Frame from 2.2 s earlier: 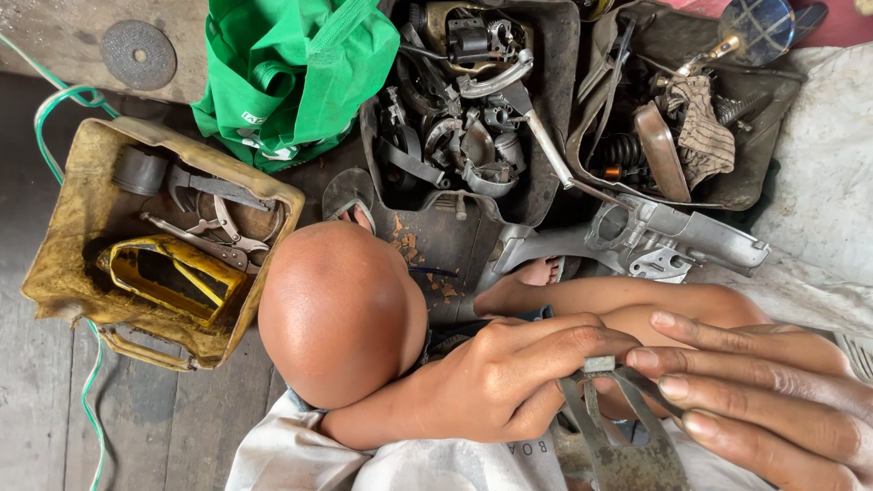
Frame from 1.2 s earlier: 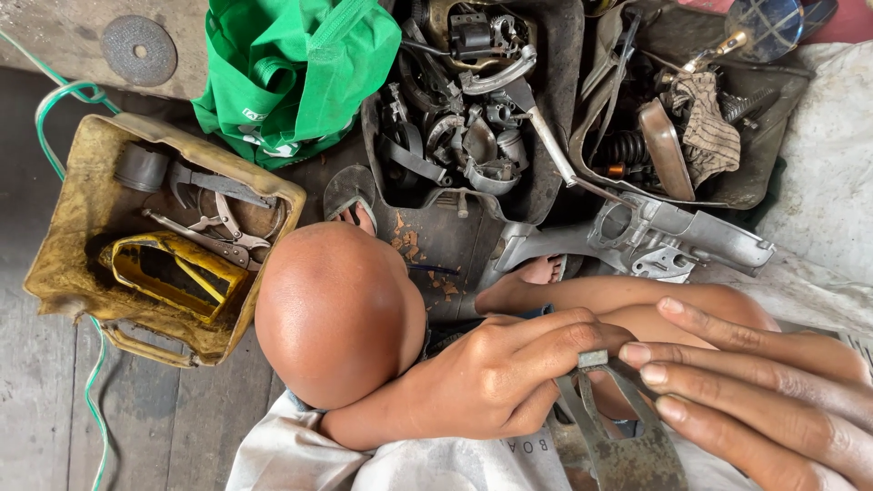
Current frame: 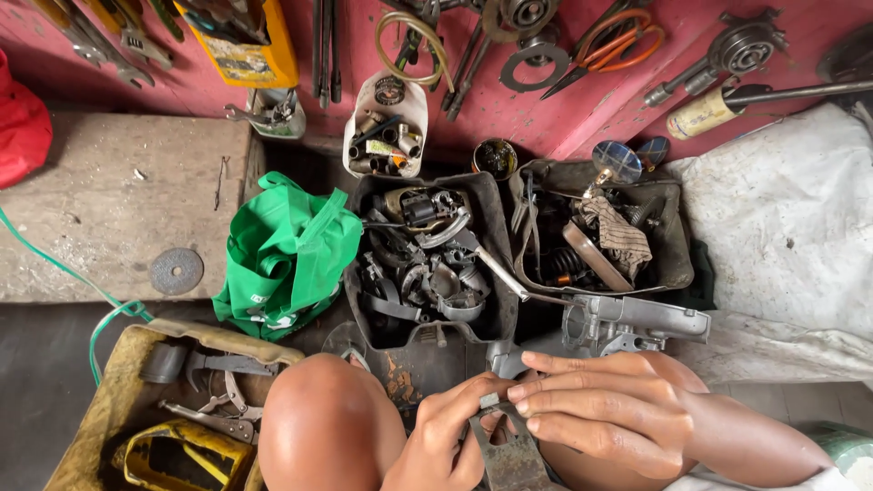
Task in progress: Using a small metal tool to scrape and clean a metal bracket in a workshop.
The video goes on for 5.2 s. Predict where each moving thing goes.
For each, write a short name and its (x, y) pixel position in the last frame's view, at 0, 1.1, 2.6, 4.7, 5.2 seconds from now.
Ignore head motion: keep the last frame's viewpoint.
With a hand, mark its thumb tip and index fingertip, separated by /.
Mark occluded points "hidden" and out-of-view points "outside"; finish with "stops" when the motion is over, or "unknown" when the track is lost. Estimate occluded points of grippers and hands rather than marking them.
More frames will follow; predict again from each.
slotted rusty metal bracket: (507, 450) (501, 449) (495, 377) (574, 361) (586, 336)
thin metal scraper blade: hidden hidden hidden (578, 343) (593, 315)
left hand: (491, 418)/(515, 398) (480, 421)/(506, 395) (462, 359)/(487, 330) unknown
right hand: (541, 446)/(526, 422) (533, 435)/(520, 417) (521, 378)/(527, 372) (578, 356)/(574, 350) (585, 331)/(581, 316)

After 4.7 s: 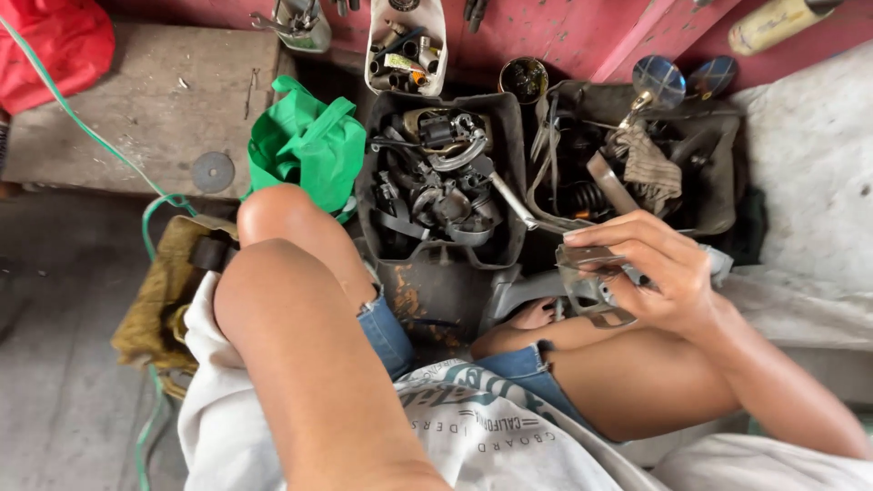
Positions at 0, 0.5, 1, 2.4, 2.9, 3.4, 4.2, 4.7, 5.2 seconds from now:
slotted rusty metal bracket: (592, 277) (611, 254) (600, 255) (554, 321) (565, 324) (564, 325) (571, 324) (575, 333) (577, 327)
thin metal scraper blade: (600, 259) (623, 233) (620, 233) (604, 265) hidden hidden hidden hidden hidden
right hand: (598, 273)/(593, 264) (611, 250)/(608, 232) (606, 254)/(606, 245) (627, 284)/(643, 271) (608, 314)/(609, 294) (601, 329)/(609, 296) (608, 313)/(609, 286) (614, 342)/(625, 306) (655, 298)/(626, 293)

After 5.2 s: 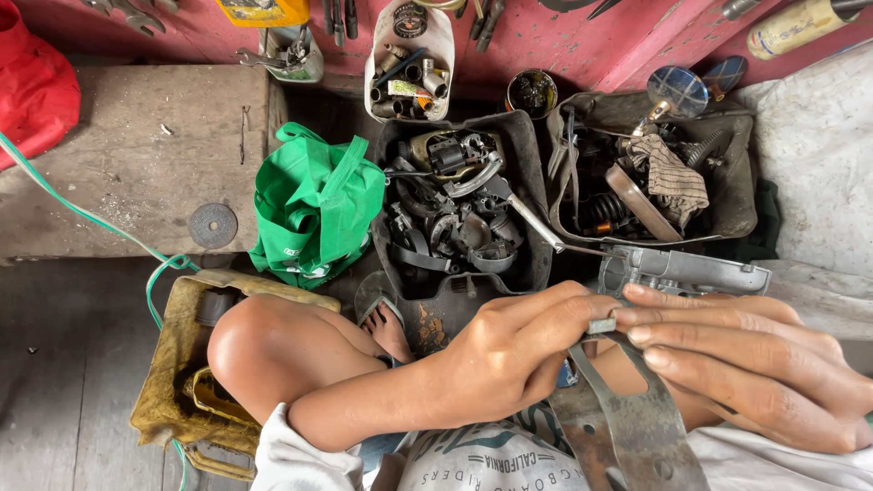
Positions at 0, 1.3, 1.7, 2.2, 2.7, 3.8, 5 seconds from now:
slotted rusty metal bracket: (637, 413) (642, 422) (646, 433) (643, 423) (652, 429) (648, 418) (649, 417)
left hand: (562, 342)/(613, 307) (561, 355)/(610, 317) (567, 361)/(618, 325) (561, 357)/(612, 317) (567, 361)/(615, 319) (554, 354)/(606, 315) (552, 355)/(605, 317)
right hand: (718, 379)/(678, 362) (660, 407)/(662, 375) (695, 428)/(680, 394) (668, 408)/(660, 372) (691, 416)/(682, 385) (676, 408)/(681, 372) (672, 390)/(660, 366)

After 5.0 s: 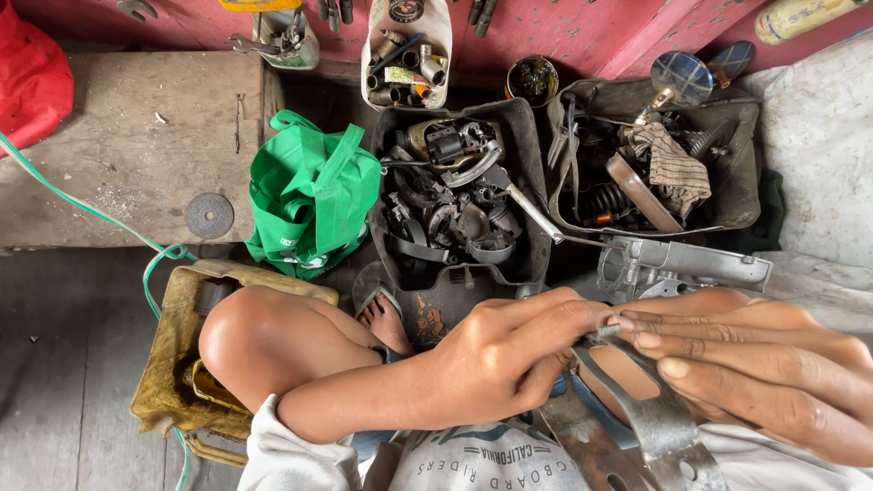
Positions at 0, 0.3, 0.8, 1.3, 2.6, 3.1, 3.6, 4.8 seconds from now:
slotted rusty metal bracket: (651, 416) (654, 418) (613, 414) (539, 460) (541, 328) (554, 276) (524, 326) (583, 439)
thin metal scraper blade: hidden hidden (652, 330) (663, 318) hidden (591, 309) hidden hidden
left hand: (553, 352)/(607, 315) (555, 350)/(604, 314) (573, 347)/(590, 348) (561, 422)/(606, 456) (548, 309)/(579, 300) (542, 303)/(471, 197) (551, 412)/(501, 245) (567, 416)/(540, 396)
right hand: (676, 388)/(664, 363) (684, 426)/(661, 372) (690, 331)/(682, 328) (695, 314)/(680, 310) (607, 334)/(600, 338) (604, 305)/(589, 298) (606, 435)/(582, 400) unknown

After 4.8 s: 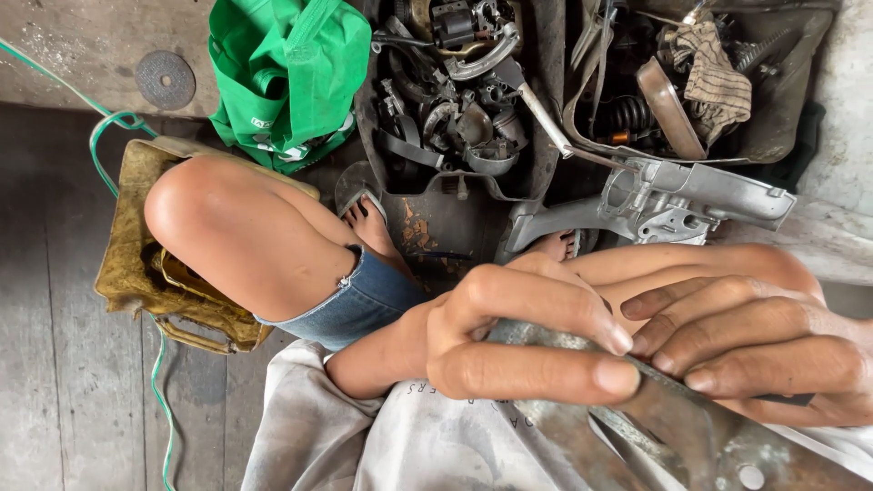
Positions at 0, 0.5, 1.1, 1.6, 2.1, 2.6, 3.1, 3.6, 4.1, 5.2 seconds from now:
slotted rusty metal bracket: (641, 416) (629, 419) (645, 405) (652, 427) (671, 435) (677, 438) (677, 430) (622, 267) (612, 261) (631, 329)
left hand: (612, 380)/(601, 364) (643, 382)/(626, 373) (606, 371)/(612, 340) (627, 364)/(602, 360) (622, 385)/(620, 386) (634, 383)/(628, 389) (629, 394)/(622, 361) (586, 292)/(486, 286) (629, 408)/(552, 376) (590, 267)/(559, 159)

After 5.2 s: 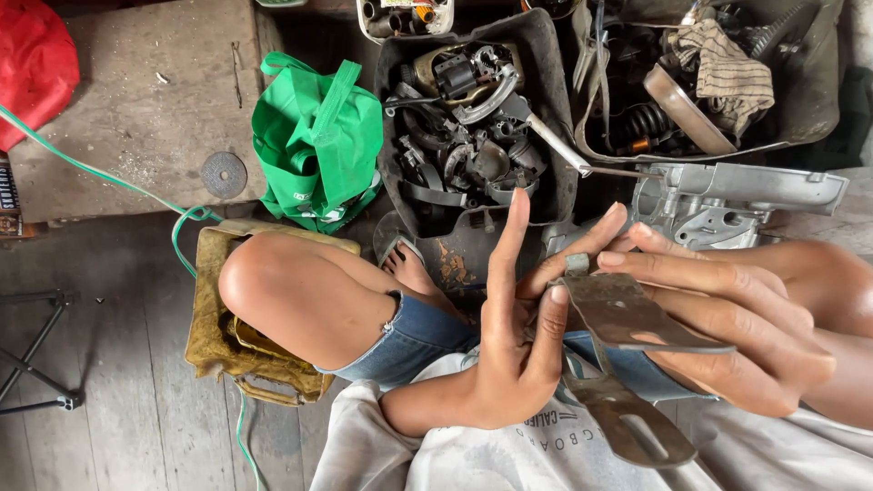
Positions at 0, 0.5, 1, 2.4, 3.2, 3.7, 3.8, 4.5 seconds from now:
slotted rusty metal bracket: (621, 341) (648, 364) (637, 354) (655, 365) (656, 375) (649, 374) (648, 374) (661, 367)
left hand: (570, 288)/(521, 197) (574, 299)/(534, 204) (572, 302)/(559, 221) (575, 308)/(599, 250) (574, 315)/(599, 253) (569, 314)/(585, 251) (569, 315)/(589, 257) (575, 309)/(598, 254)
right hand: (612, 324)/(626, 308) (706, 397)/(662, 300) (635, 346)/(649, 289) (658, 311)/(652, 288) (652, 373)/(660, 295) (667, 383)/(637, 305) (685, 391)/(639, 303) (716, 291)/(642, 312)

